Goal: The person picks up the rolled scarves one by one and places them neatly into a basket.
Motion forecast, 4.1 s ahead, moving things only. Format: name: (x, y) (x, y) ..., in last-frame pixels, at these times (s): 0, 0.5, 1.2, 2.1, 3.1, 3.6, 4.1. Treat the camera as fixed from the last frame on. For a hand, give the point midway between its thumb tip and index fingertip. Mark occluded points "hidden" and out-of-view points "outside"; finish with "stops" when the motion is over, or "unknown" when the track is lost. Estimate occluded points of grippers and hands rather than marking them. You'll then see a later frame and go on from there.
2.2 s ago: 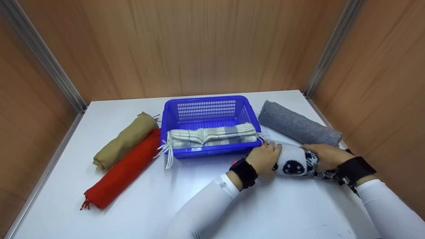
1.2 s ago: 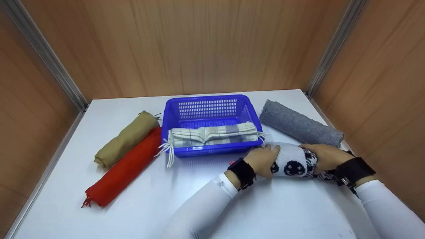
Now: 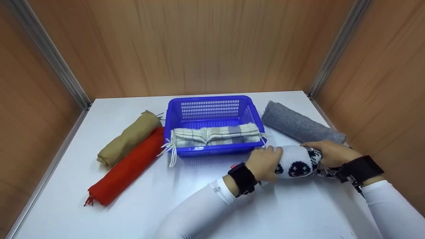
black-and-white smiley and houndstooth rolled scarf: (308, 161) (308, 157) (308, 149) (305, 141) (297, 133) (290, 132) (284, 129)
left hand: (274, 165) (274, 162) (272, 156) (267, 149) (257, 137) (251, 135) (248, 134)
right hand: (302, 158) (300, 153) (302, 144) (301, 136) (296, 127) (292, 126) (287, 125)

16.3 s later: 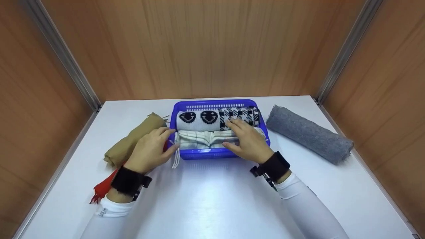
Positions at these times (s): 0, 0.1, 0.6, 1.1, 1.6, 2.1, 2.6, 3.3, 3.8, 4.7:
left hand: (173, 138) (172, 139) (165, 144) (156, 150) (145, 157) (134, 165) (126, 172) (123, 176) (120, 178) (113, 178)
right hand: (221, 133) (219, 135) (213, 143) (208, 147) (203, 150) (199, 153) (196, 154) (192, 157) (191, 158) (183, 163)

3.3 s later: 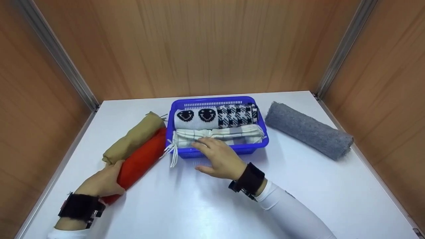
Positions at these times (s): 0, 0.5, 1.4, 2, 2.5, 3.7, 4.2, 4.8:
red rolled scarf: (134, 166) (134, 167) (132, 170) (134, 172) (135, 172) (137, 179) stops
left hand: (121, 176) (119, 178) (112, 178) (107, 180) (109, 182) (114, 183) stops
right hand: (191, 156) (189, 157) (181, 162) (172, 171) (165, 176) (153, 189) (152, 184) (152, 180)

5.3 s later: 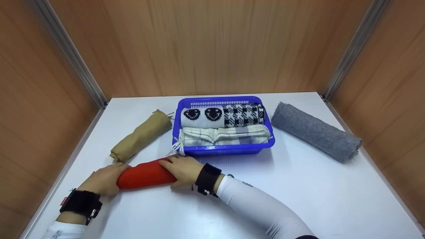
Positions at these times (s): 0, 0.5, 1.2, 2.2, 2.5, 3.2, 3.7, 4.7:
red rolled scarf: (145, 175) (145, 175) (145, 175) (144, 177) (144, 177) (143, 171) (143, 169) (150, 156)
left hand: (121, 180) (120, 179) (121, 180) (115, 181) (115, 179) (115, 173) (114, 170) (119, 157)
right hand: (162, 175) (164, 173) (164, 174) (167, 179) (169, 176) (169, 171) (169, 169) (177, 156)

